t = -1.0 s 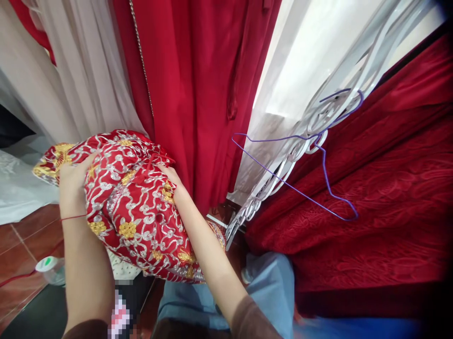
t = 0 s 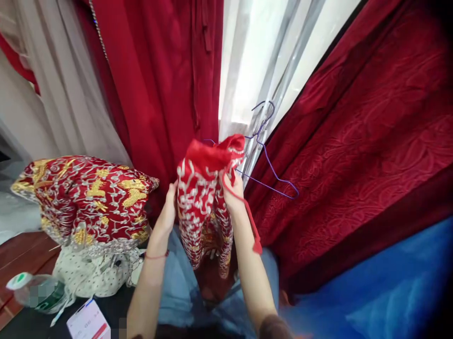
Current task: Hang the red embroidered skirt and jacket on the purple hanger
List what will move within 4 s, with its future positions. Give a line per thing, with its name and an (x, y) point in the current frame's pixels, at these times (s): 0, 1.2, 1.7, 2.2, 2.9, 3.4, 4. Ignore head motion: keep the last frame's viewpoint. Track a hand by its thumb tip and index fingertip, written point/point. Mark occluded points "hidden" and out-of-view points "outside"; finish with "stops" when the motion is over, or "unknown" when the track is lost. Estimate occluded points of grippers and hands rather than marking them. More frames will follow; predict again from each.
red embroidered skirt: (205, 202) (232, 254) (237, 263) (232, 240) (229, 235) (228, 236) (232, 221)
left hand: (172, 186)/(186, 179) (218, 243)/(219, 241) (208, 276)/(204, 283) (204, 206)/(204, 209) (212, 201)/(209, 205) (188, 210)/(190, 212) (199, 173)/(198, 167)
right hand: (215, 172)/(212, 174) (252, 226)/(249, 239) (267, 233)/(260, 237) (275, 232)/(279, 230) (266, 212)/(267, 216) (270, 210)/(268, 215) (284, 223)/(281, 225)

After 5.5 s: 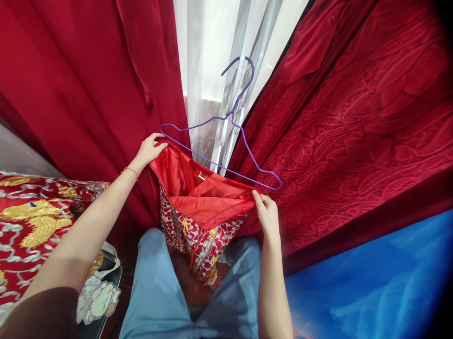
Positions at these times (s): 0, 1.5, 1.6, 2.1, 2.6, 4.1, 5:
red embroidered skirt: (202, 215) (219, 223) (220, 225) (217, 228) (225, 222) (218, 213) (214, 207)
purple wire hanger: (226, 143) (255, 150) (255, 150) (242, 149) (239, 150) (231, 143) (228, 135)
left hand: (166, 145)/(164, 138) (198, 148)/(194, 142) (206, 157)/(198, 145) (196, 154)/(200, 142) (191, 152)/(196, 137) (184, 149)/(181, 146) (172, 143)/(172, 141)
right hand: (253, 191)/(256, 205) (299, 190)/(300, 209) (298, 189)/(299, 211) (308, 195)/(302, 213) (345, 189)/(337, 213) (265, 186)/(266, 165) (231, 157)/(230, 154)

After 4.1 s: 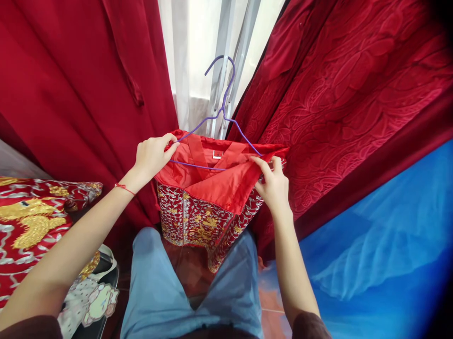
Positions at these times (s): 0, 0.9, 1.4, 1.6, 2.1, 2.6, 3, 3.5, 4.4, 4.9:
red embroidered skirt: (212, 202) (208, 197) (207, 191) (207, 191) (207, 188) (207, 193) (211, 186) (212, 189) stops
purple wire hanger: (221, 137) (217, 128) (217, 121) (218, 122) (218, 120) (220, 122) stops
left hand: (177, 144)/(174, 142) (165, 139)/(165, 136) (164, 137)/(168, 127) (174, 150)/(175, 133) (182, 138)/(179, 139) (198, 149)/(189, 134) (196, 141)/(189, 145) (197, 142)/(190, 147) stops
right hand: (254, 175)/(254, 156) (222, 151)/(221, 148) (217, 140)/(221, 143) (216, 142)/(220, 141) (214, 145)/(212, 142) (215, 145)/(214, 142) (202, 203)/(199, 203) (181, 203)/(182, 202) (181, 204)/(179, 205) (181, 204)/(179, 205)

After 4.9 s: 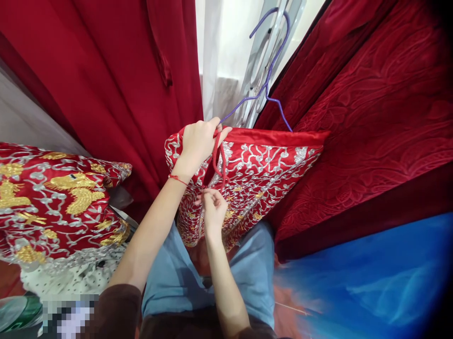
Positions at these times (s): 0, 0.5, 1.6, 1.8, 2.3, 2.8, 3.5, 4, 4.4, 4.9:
red embroidered skirt: (238, 181) (237, 178) (237, 169) (236, 170) (239, 171) (240, 167) (236, 172) (239, 171) (239, 171) (241, 168)
left hand: (226, 126)/(220, 132) (226, 125)/(220, 132) (199, 194)/(202, 196) (200, 194)/(205, 191) (203, 191)/(202, 193) (190, 155)/(192, 159) (196, 173)/(195, 168) (196, 179)/(196, 174) (197, 176)/(197, 172) (199, 167)/(202, 163)
right hand: (205, 191)/(202, 192) (205, 191)/(203, 192) (203, 187)/(200, 190) (203, 177)/(200, 181) (208, 164)/(205, 168) (213, 168)/(214, 173) (203, 151)/(208, 148) (208, 147)/(209, 147) (206, 142)/(205, 144) (210, 138)/(204, 145)

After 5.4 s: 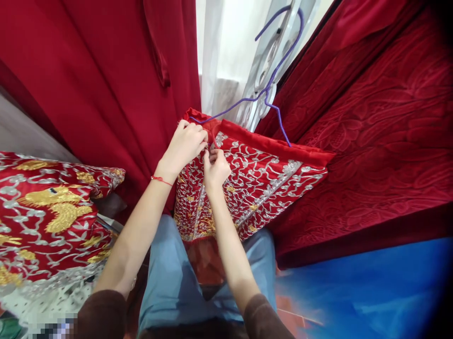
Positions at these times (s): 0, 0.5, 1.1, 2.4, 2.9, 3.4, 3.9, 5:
red embroidered skirt: (242, 177) (240, 181) (244, 183) (244, 191) (242, 188) (246, 186) (238, 180) (240, 178)
left hand: (207, 143)/(208, 142) (204, 155)/(202, 157) (198, 159)/(198, 159) (202, 187)/(203, 192) (208, 143)/(206, 138) (210, 146)/(204, 145) (208, 206)/(212, 206) (202, 189)/(204, 190)
right hand: (207, 150)/(209, 152) (203, 164)/(203, 168) (208, 166)/(204, 173) (215, 154)/(210, 162) (210, 140)/(212, 141) (219, 169)/(220, 171) (212, 215)/(205, 211) (203, 212)/(197, 206)

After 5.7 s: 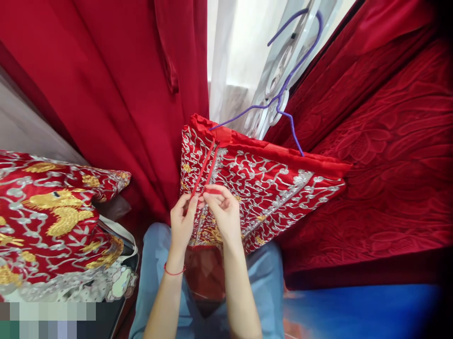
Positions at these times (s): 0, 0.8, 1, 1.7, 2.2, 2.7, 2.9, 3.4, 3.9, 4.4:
red embroidered skirt: (248, 186) (248, 188) (247, 188) (242, 192) (245, 195) (244, 193) (243, 190) (242, 191) (240, 200) (241, 205)
left hand: (197, 197)/(200, 198) (200, 203)/(196, 199) (198, 199)/(198, 196) (181, 167)/(178, 162) (208, 158)/(205, 148) (213, 147)/(217, 152) (204, 134)/(207, 141) (211, 140)/(210, 140) (199, 129)/(203, 131) (220, 167)/(217, 163)
right hand: (204, 194)/(206, 188) (205, 198)/(200, 196) (203, 202)/(194, 192) (256, 175)/(253, 176) (223, 166)/(224, 158) (227, 145)/(222, 148) (247, 142)/(242, 147) (239, 150)/(233, 154) (221, 162)/(214, 162) (218, 155)/(208, 154)

